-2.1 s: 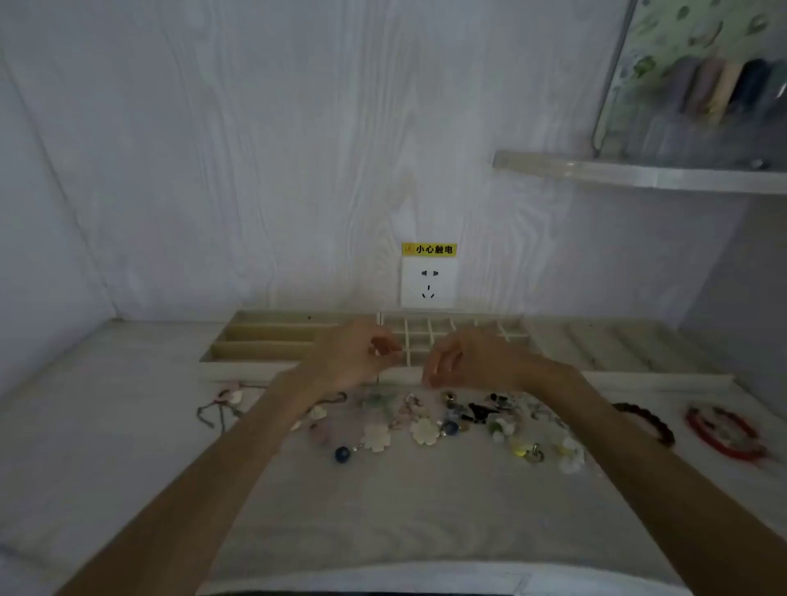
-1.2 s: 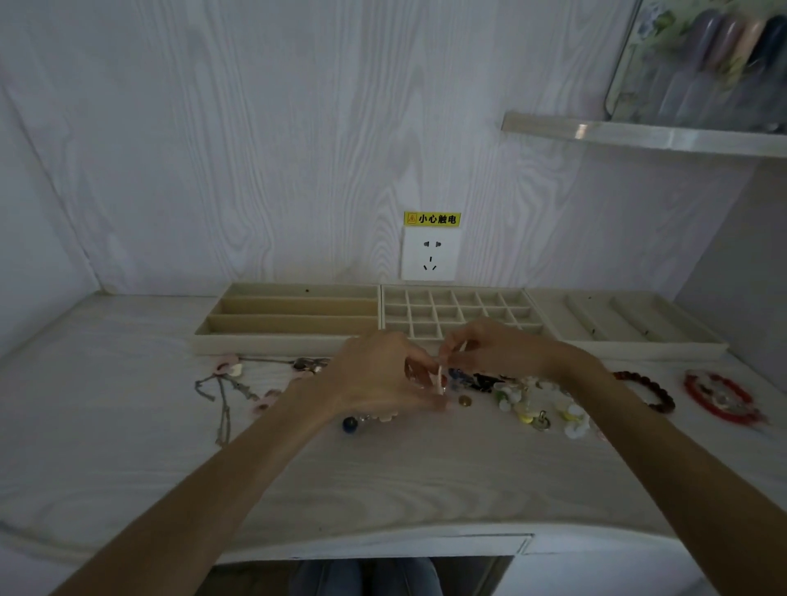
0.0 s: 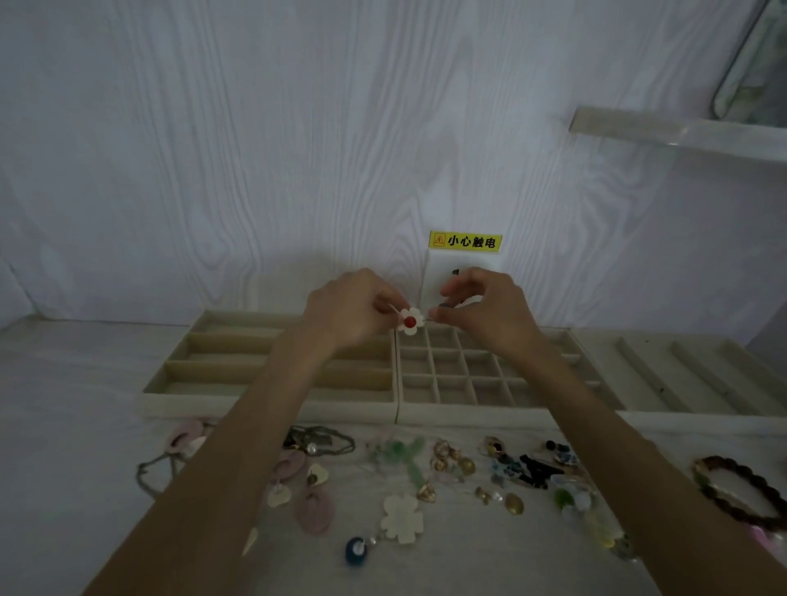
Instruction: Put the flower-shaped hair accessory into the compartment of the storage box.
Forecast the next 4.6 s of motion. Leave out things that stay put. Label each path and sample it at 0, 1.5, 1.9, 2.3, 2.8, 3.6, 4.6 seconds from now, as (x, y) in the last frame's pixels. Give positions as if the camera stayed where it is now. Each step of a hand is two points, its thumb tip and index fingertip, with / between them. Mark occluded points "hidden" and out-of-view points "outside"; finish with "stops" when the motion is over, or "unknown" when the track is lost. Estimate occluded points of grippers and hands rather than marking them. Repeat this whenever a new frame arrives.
white flower accessory with blue bead: (411, 321) (412, 340) (417, 343) (417, 343) (417, 343) (417, 343) hidden
white flower accessory with blue bead: (398, 520) (398, 520) (398, 520) (397, 523) (424, 423) (415, 331) (417, 336)
left hand: (409, 314)/(413, 307) (406, 320)/(416, 320) (418, 496)/(420, 479) (426, 580)/(393, 496) (413, 364)/(410, 371) (425, 311)/(411, 304) (421, 323)/(415, 311)
right hand: (425, 311)/(440, 294) (411, 329)/(417, 317) (443, 489)/(425, 475) (415, 564)/(389, 509) (435, 422)/(423, 416) (419, 320)/(421, 318) (435, 333)/(414, 332)

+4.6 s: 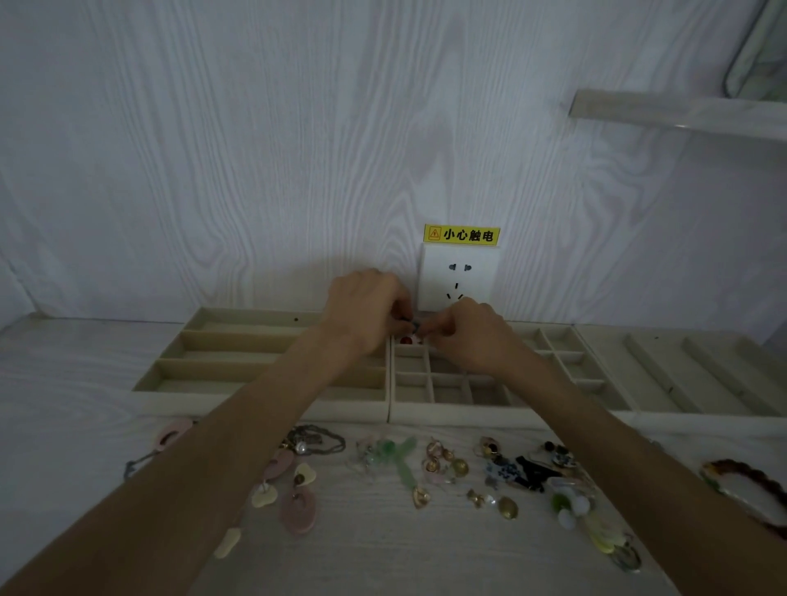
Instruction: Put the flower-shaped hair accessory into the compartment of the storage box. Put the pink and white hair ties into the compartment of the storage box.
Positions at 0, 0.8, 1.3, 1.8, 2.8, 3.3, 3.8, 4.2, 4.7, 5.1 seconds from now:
pink ring accessory with white heart: (299, 501) (299, 501) (299, 501) (299, 501) (299, 501) (299, 501) (346, 483) (376, 446) (422, 330) (441, 316)
left hand: (417, 320)/(412, 308) (410, 310)/(413, 311) (388, 302)/(399, 294) (390, 322)/(406, 322) (385, 346)/(402, 347) (278, 550)/(303, 511) (295, 522)/(319, 481) (374, 477)/(392, 435) (421, 326)/(417, 335) (446, 308)/(438, 314)
right hand: (432, 330)/(410, 330) (430, 321)/(410, 314) (418, 318)/(407, 309) (450, 332)/(407, 314) (456, 371)/(435, 370) (376, 526)/(356, 493) (342, 508)/(332, 477) (380, 437)/(368, 431) (444, 318)/(437, 311) (431, 326)/(427, 313)

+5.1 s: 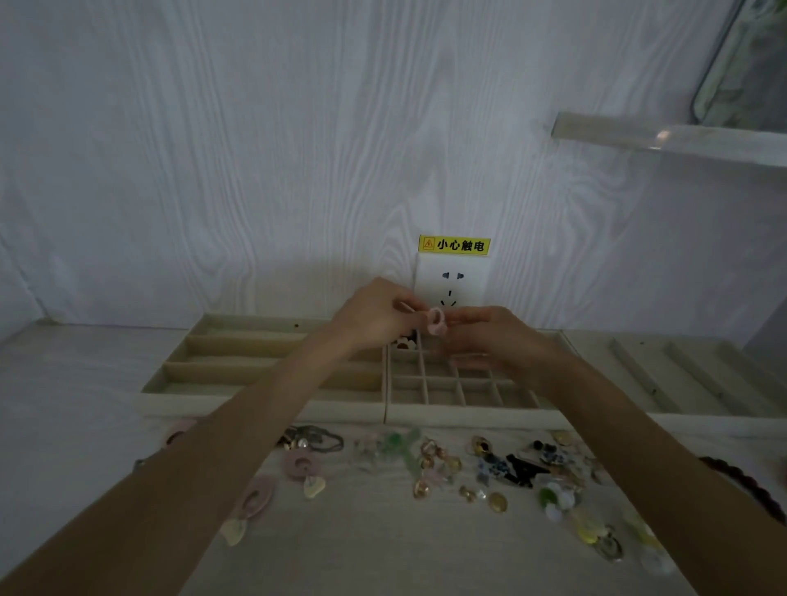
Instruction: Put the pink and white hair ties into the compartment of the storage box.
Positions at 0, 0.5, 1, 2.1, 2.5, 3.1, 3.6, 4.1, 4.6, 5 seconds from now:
pink ring accessory with white heart: (435, 321) (420, 346) (416, 353) (409, 354) (410, 356) stops
pink ring accessory with white heart: (304, 472) (304, 472) (304, 472) (304, 472) (304, 472) (304, 472) (304, 472) (304, 472) (316, 461) (391, 359)
left hand: (440, 313)/(433, 319) (424, 346)/(420, 348) (418, 348)/(415, 345) (408, 360)/(387, 344) (407, 361)/(395, 351) (404, 366)/(388, 355) (401, 356)/(378, 359) (274, 465)/(310, 450) (305, 480)/(331, 445) (396, 363)/(393, 348)
right hand: (426, 330)/(422, 319) (432, 338)/(424, 324) (410, 372)/(415, 339) (410, 358)/(408, 340) (414, 355)/(407, 341) (410, 359)/(425, 341) (413, 357)/(422, 347) (316, 503)/(308, 467) (312, 460)/(314, 460) (406, 322)/(395, 344)

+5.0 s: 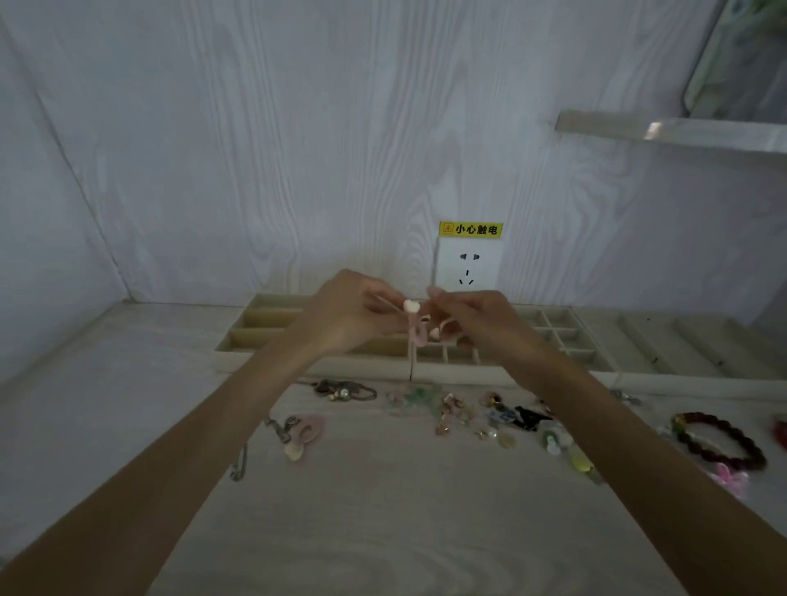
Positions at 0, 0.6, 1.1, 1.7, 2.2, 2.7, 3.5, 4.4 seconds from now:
pink ring accessory with white heart: (416, 320) (431, 318) (425, 328) (430, 330) (425, 329) stops
left hand: (420, 324)/(418, 311) (441, 311)/(431, 304) (428, 321)/(418, 314) (431, 328)/(418, 310) (419, 306)/(429, 296) (418, 320)/(432, 308) (416, 310)/(427, 310) (412, 313)/(429, 312)
right hand: (428, 291)/(419, 310) (428, 319)/(435, 316) (421, 330)/(438, 329) (442, 318)/(436, 316) (461, 310)/(433, 310) (460, 334)/(424, 318) (453, 317)/(436, 311) (441, 313)/(440, 308)

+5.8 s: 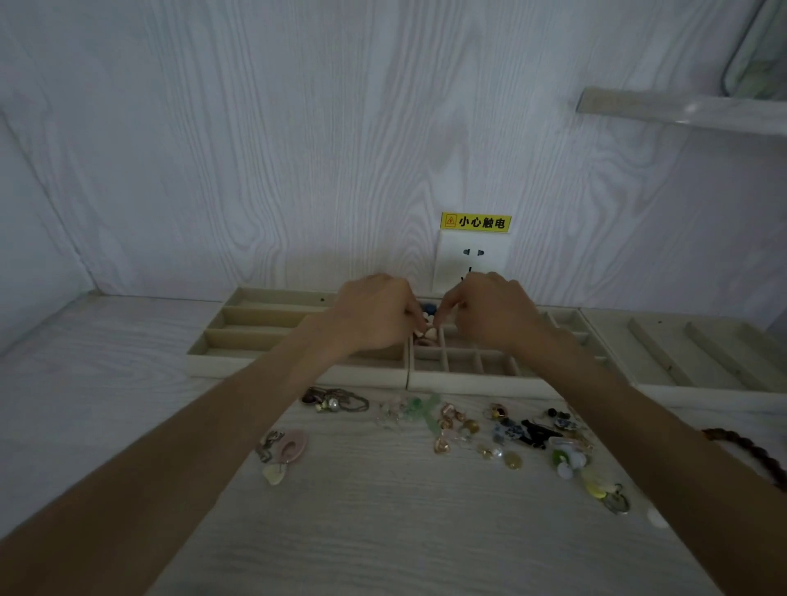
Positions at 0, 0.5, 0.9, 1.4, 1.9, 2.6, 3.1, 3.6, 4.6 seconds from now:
pink ring accessory with white heart: (287, 455) (287, 455) (295, 457) (389, 370) (431, 309) (433, 341) (432, 351) stops
left hand: (418, 310)/(425, 324) (267, 404)/(292, 400) (299, 492)/(296, 468) (400, 367)/(401, 360) (424, 320)/(430, 299) (433, 332)/(443, 325) (426, 330)/(431, 324) (433, 343)/(436, 334) (430, 345)/(429, 329)
right hand: (460, 307)/(433, 317) (329, 422)/(311, 403) (294, 464)/(293, 440) (381, 389)/(372, 354) (426, 307)/(432, 282) (425, 345)/(439, 324) (433, 358)/(435, 344) (429, 349)/(427, 344) (472, 338)/(430, 341)

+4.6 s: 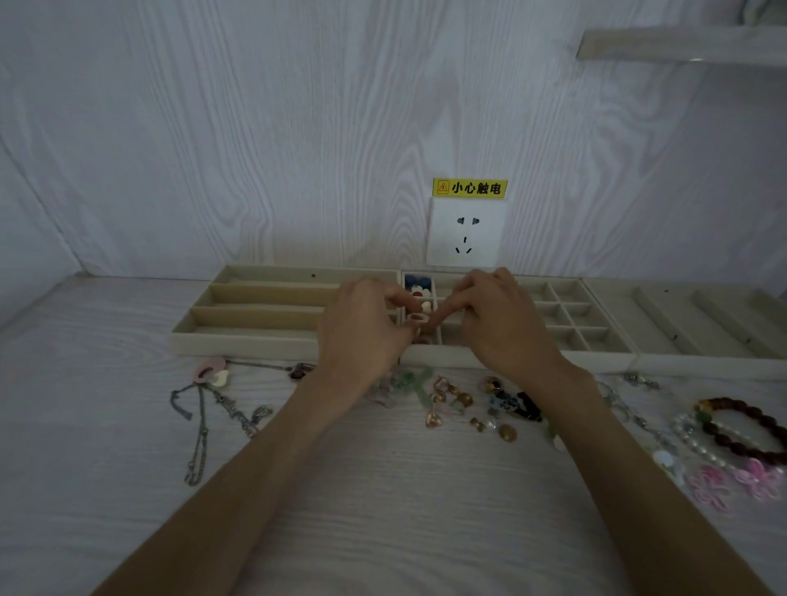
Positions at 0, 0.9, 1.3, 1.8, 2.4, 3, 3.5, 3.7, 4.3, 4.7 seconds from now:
pink ring accessory with white heart: (213, 371) (213, 371) (213, 371) (208, 374) (338, 302) (413, 318) (427, 328) (432, 324) (421, 330) (421, 327)
left hand: (422, 318)/(421, 302) (375, 299)/(384, 290) (216, 385)/(234, 363) (212, 358)/(216, 360) (339, 280)/(340, 296) (415, 306)/(428, 305) (428, 321)/(437, 309) (434, 314)/(428, 319) (408, 315)/(417, 318) (406, 316)/(415, 318)
right hand: (466, 309)/(422, 314) (462, 315)/(418, 320) (269, 361)/(249, 356) (196, 377)/(205, 370) (349, 306)/(351, 296) (426, 304)/(421, 296) (428, 321)/(447, 301) (426, 327)/(448, 309) (418, 330)/(432, 323) (424, 330)/(422, 319)

